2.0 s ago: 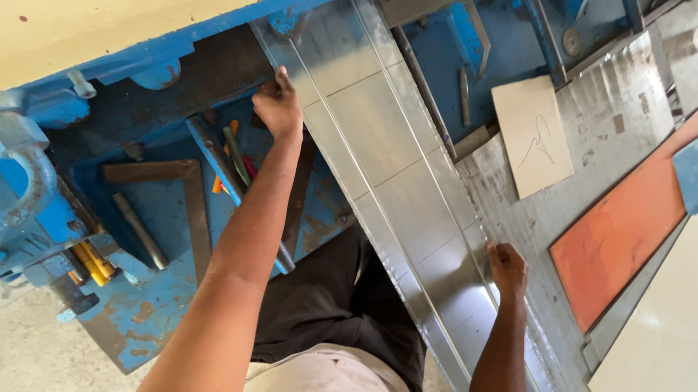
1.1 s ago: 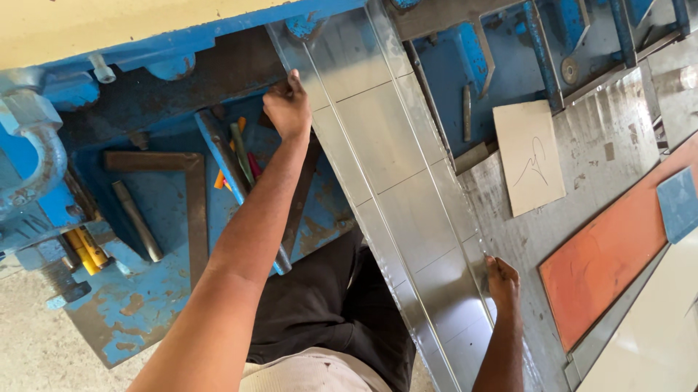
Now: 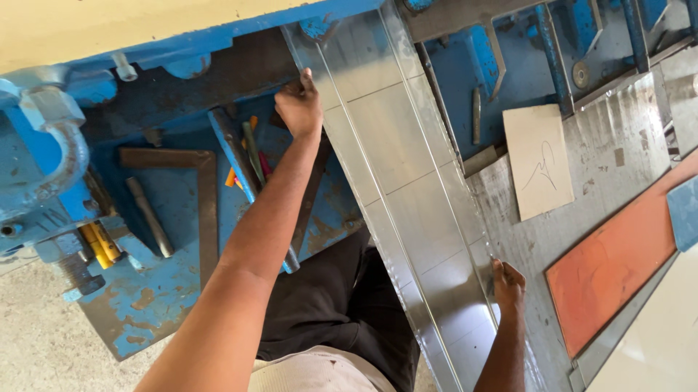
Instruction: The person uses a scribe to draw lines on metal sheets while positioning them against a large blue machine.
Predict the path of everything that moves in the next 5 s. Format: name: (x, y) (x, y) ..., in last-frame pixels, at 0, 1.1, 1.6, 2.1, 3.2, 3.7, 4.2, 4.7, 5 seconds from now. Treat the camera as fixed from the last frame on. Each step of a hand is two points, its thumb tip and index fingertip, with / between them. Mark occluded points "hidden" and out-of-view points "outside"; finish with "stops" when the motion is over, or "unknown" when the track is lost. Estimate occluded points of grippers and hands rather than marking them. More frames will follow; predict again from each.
long scribed silver metal sheet: (412, 205) (414, 189) (413, 200) (413, 198) (418, 205) (417, 210) (416, 207) (410, 187) (407, 184)
left hand: (307, 70)/(311, 89) (310, 66)/(315, 78) (308, 67)/(309, 84) (307, 67)/(311, 78) (309, 72)/(309, 89) (361, 186)/(356, 197) (347, 118)/(339, 117) (326, 80)/(324, 91) (324, 75)/(323, 88)
right hand: (496, 260)/(493, 272) (496, 255)/(492, 260) (495, 255)/(492, 270) (495, 257)/(489, 264) (492, 260)/(489, 272) (490, 255)/(490, 265) (481, 223)/(478, 233) (471, 201)/(474, 207) (465, 190)/(470, 196)

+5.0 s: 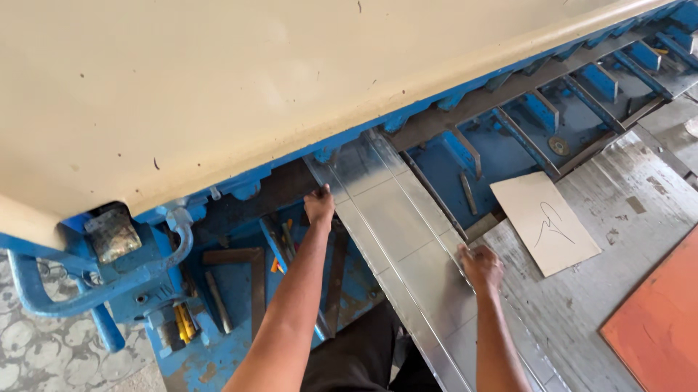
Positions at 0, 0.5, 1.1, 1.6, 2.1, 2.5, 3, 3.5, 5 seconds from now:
long scribed silver metal sheet: (412, 253) (413, 256) (417, 260) (417, 257) (417, 249) (419, 250) (420, 253) (419, 261) (421, 266)
right hand: (464, 248)/(473, 254) (459, 247)/(462, 245) (462, 245)/(464, 241) (461, 245)/(464, 240) (462, 242)/(465, 236) (465, 242)/(468, 236) (463, 243)/(466, 237) (459, 245)/(462, 242) (463, 245)/(469, 245)

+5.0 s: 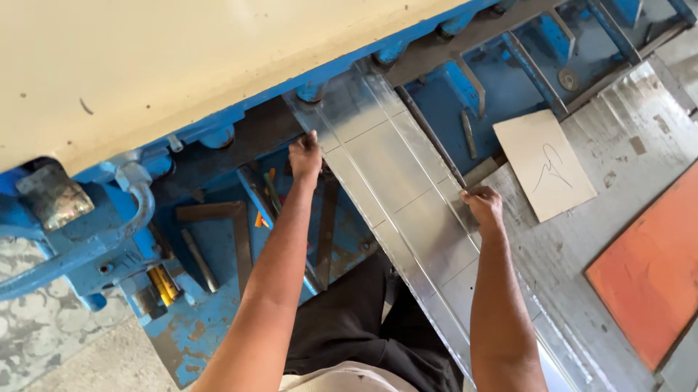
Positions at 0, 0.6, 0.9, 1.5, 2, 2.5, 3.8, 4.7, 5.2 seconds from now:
long scribed silver metal sheet: (420, 218) (427, 224) (424, 231) (417, 218) (400, 199) (395, 190) stops
left hand: (313, 130)/(318, 145) (313, 130)/(317, 147) (345, 185)/(330, 184) (342, 186)/(341, 191) (316, 149)/(318, 160) (306, 128)/(312, 133) (307, 129)/(313, 134) (307, 130)/(313, 139) (307, 131)/(314, 140)
right hand: (463, 194)/(470, 194) (457, 194)/(462, 195) (463, 198)/(466, 199) (446, 166)/(453, 169) (416, 130)/(422, 131) stops

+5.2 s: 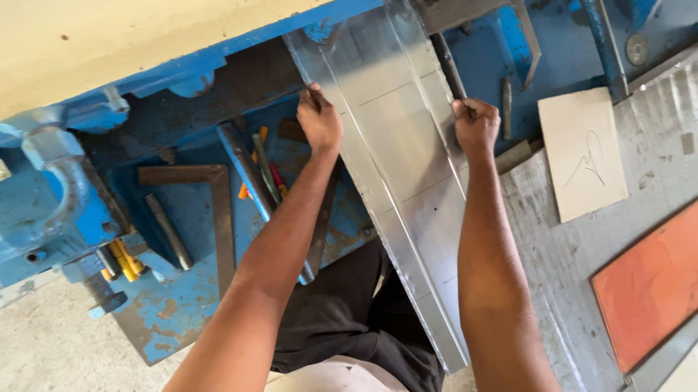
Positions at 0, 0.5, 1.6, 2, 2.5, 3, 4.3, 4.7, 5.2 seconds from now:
long scribed silver metal sheet: (412, 174) (413, 177) (419, 196) (422, 201) (419, 191) (412, 170) (409, 158) stops
left hand: (316, 86)/(323, 98) (315, 84)/(321, 93) (316, 88)/(320, 96) (336, 134)/(330, 135) (338, 143)/(341, 146) (322, 73)/(326, 88) (326, 79)/(331, 94) (324, 82)/(329, 92) (325, 84)/(329, 99)
right hand: (455, 103)/(460, 107) (450, 106)/(461, 107) (433, 156)/(450, 133) (473, 241)/(503, 213) (409, 329)/(431, 275) (391, 281)/(411, 225) (389, 259)/(408, 207) (419, 254)/(443, 220) (450, 273)/(476, 238)

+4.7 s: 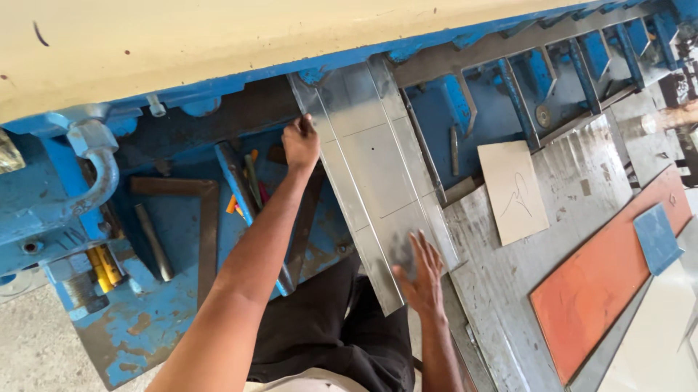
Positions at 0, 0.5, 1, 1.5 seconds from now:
right hand: (393, 267)/(412, 235) (420, 289)/(440, 253) (433, 277)/(456, 250) (436, 276)/(459, 249)

